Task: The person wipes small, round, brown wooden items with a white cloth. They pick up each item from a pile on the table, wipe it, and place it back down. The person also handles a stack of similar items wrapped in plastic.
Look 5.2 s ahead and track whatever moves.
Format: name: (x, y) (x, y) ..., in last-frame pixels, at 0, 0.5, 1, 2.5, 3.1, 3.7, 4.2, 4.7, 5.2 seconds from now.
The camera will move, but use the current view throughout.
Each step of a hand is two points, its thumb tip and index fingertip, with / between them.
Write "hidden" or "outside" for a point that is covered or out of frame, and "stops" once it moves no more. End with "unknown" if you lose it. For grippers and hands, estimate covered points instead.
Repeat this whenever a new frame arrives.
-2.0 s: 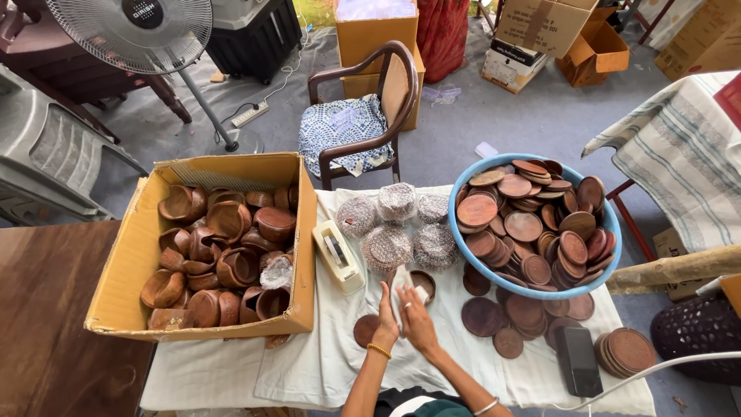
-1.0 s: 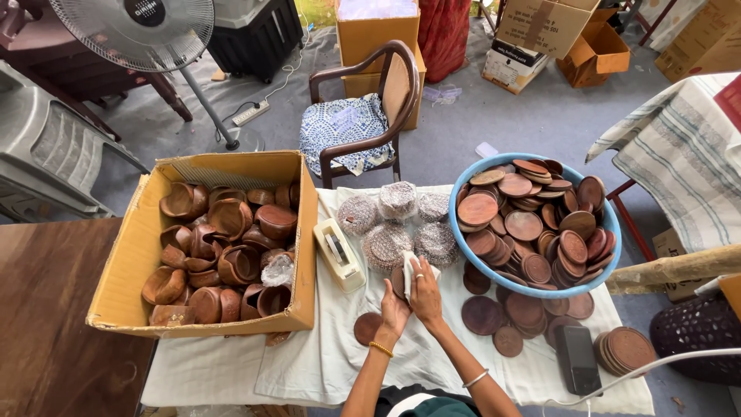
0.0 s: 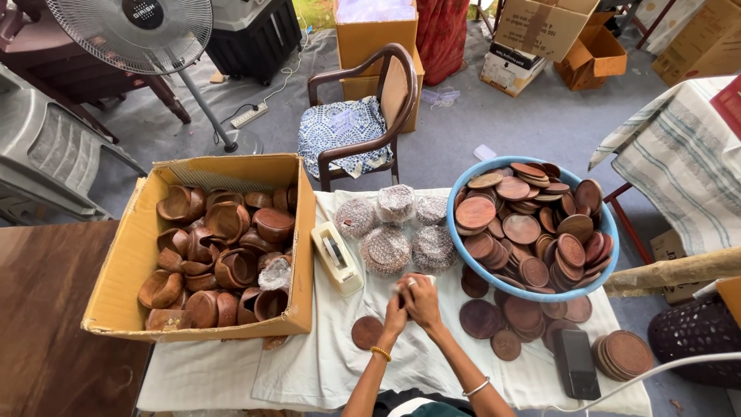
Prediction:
white wiping cloth: (427, 281) (417, 279) (416, 277) (416, 288) (418, 270) (395, 279) (409, 274) (401, 277) (382, 281)
round brown wooden coaster: (403, 295) (406, 290) (405, 289) (404, 287) (405, 287) (404, 294) (400, 291) (387, 290) hidden
left hand: (407, 293)/(404, 282) (410, 286)/(406, 280) (408, 291)/(405, 286) (406, 287)/(399, 281) (412, 290)/(407, 283) (405, 288)/(403, 279) (397, 284)/(395, 277) (383, 280)/(372, 272) (382, 281)/(411, 271)
right hand: (408, 280)/(404, 273) (425, 277)/(418, 274) (417, 281)/(416, 273) (418, 286)/(415, 278) (416, 279)/(415, 267) (411, 289)/(403, 273) (413, 284)/(414, 269) (400, 288)/(403, 269) (385, 289)/(379, 273)

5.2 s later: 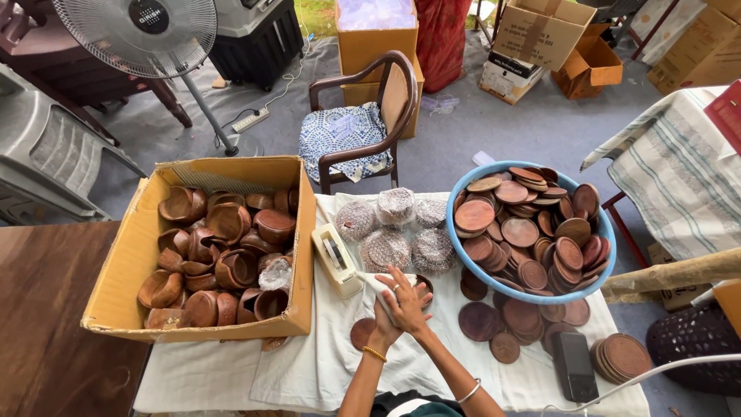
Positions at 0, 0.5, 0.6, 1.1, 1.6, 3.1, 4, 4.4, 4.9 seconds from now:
white wiping cloth: (380, 285) (380, 298) (379, 296) (382, 281) (407, 281) (403, 282) (405, 296) (401, 284) (400, 292)
round brown wooden coaster: hidden hidden hidden hidden (391, 295) (395, 281) (399, 309) stops
left hand: (380, 285)/(409, 276) (373, 292)/(396, 276) (376, 294)/(403, 280) (366, 278)/(390, 267) (375, 272)/(398, 271) (382, 262)/(393, 266) (397, 281)/(408, 284) (395, 276)/(407, 281) (382, 282)/(402, 289)
right hand: (383, 293)/(378, 277) (383, 312)/(376, 297) (378, 311)/(372, 294) (381, 300)/(375, 283) (396, 286)/(389, 273) (408, 261)/(406, 269) (400, 275)/(407, 278) (399, 284)/(406, 284) (399, 288)/(404, 282)

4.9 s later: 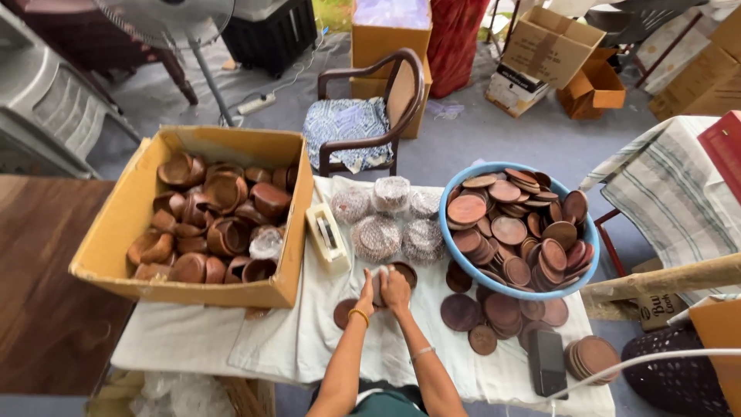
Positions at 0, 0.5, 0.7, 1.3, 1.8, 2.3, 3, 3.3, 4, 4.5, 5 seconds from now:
white wiping cloth: (381, 276) (366, 274) (362, 271) (358, 273) (382, 277) (372, 271) (387, 264) (374, 261) (381, 265) (378, 250) (384, 242)
round brown wooden coaster: (377, 290) (364, 287) (365, 287) (370, 284) (373, 282) (373, 278) (374, 272) (374, 270) (373, 263) (363, 259) (366, 253)
left hand: (364, 265)/(383, 275) (344, 260)/(375, 264) (344, 263)/(371, 261) (339, 265)/(367, 262) (355, 262)/(378, 266) (351, 266)/(374, 265) (353, 253)/(377, 257) (343, 251)/(364, 249) (364, 249)/(368, 247) (344, 241)/(371, 234) (341, 234)/(373, 228)
right hand: (380, 271)/(386, 267) (363, 278)/(361, 270) (366, 275)/(363, 265) (353, 279)/(349, 268) (383, 266)/(384, 262) (357, 281)/(356, 272) (388, 263)/(389, 259) (358, 274)/(358, 255) (381, 264)/(383, 256) (371, 261)/(379, 241) (373, 254)/(384, 232)

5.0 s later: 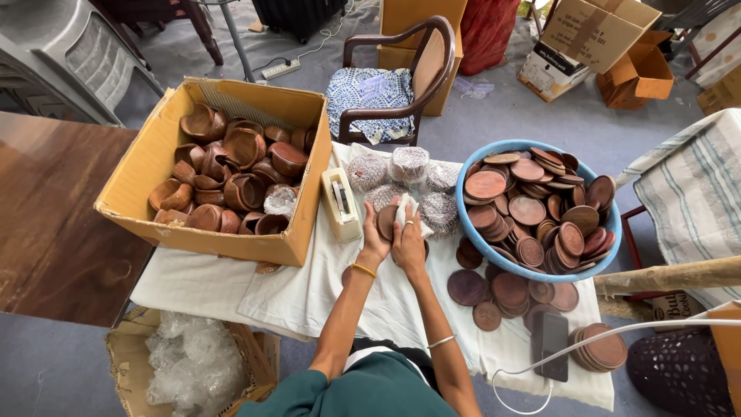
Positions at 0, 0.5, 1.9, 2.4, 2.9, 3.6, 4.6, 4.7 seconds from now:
white wiping cloth: (406, 212) (408, 210) (439, 282) (438, 281) (437, 282) (425, 240) (412, 240) (413, 237)
round brown wooden coaster: (388, 222) (389, 225) (416, 252) (412, 254) (412, 254) (412, 254) hidden hidden
round brown wooden coaster: (351, 277) (351, 277) (351, 277) (351, 277) (363, 269) (380, 257) hidden hidden
left hand: (364, 201)/(396, 198) (366, 202)/(402, 201) (410, 250)/(406, 234) (412, 258)/(406, 241) (381, 277)/(363, 247) (365, 244)/(371, 247) (395, 224)/(406, 231) (392, 218)/(403, 224)
right hand: (395, 222)/(408, 202) (400, 219)/(408, 200) (447, 262)/(453, 262) (447, 262)/(452, 262) (445, 264)/(451, 264) (430, 238)/(433, 230) (398, 243)/(396, 229) (394, 245)/(394, 231)

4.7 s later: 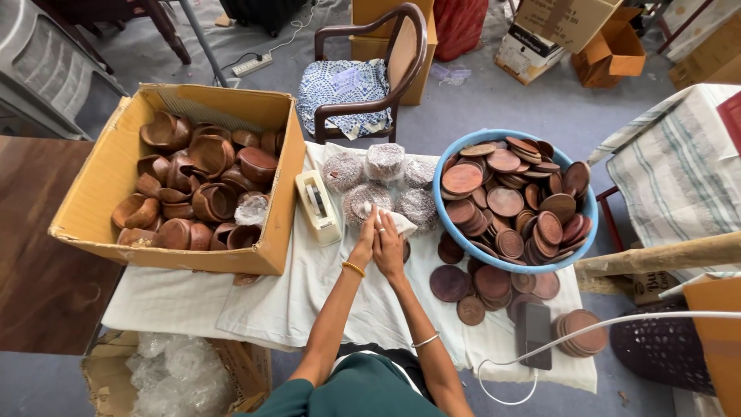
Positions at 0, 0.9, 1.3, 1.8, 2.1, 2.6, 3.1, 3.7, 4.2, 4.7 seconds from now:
white wiping cloth: (394, 222) (373, 243) (390, 231) (412, 224) (397, 230) (390, 246) (379, 227) (382, 232) (387, 228) (373, 233)
round brown wooden coaster: hidden (372, 226) (385, 243) (388, 235) (373, 237) (383, 249) (375, 244) (370, 233) (372, 222) (369, 237)
left hand: (373, 205)/(384, 210) (352, 217)/(370, 224) (397, 224)/(402, 231) (376, 223)/(384, 222) (364, 212)/(386, 220) (392, 232)/(388, 245) (370, 218)/(380, 229) (370, 218)/(376, 218) (360, 211)/(370, 207) (367, 231)/(371, 227)
right hand: (375, 232)/(375, 218) (382, 225)/(381, 220) (394, 224)/(394, 216) (437, 215)/(433, 212) (369, 230)/(373, 223) (398, 223)/(400, 232) (375, 228)/(383, 217) (383, 230)/(386, 223) (392, 228)/(390, 220) (374, 231)/(378, 218)

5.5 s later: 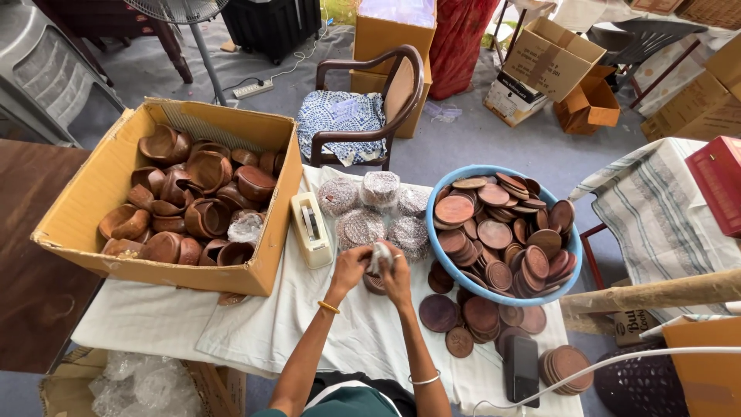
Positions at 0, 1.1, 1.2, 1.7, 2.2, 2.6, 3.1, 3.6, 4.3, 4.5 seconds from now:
round brown wooden coaster: (370, 259) (370, 248) (369, 263) (370, 245) (367, 264) (363, 252) (372, 244) (367, 250) (371, 248) (359, 260)
left hand: (370, 258)/(374, 247) (366, 241)/(366, 237) (371, 254)/(371, 250) (358, 237)/(363, 236) (366, 257)/(369, 250) (366, 243)/(363, 236) (370, 242)/(365, 237) (363, 244)/(366, 237) (363, 241)/(359, 234) (350, 237)/(362, 227)

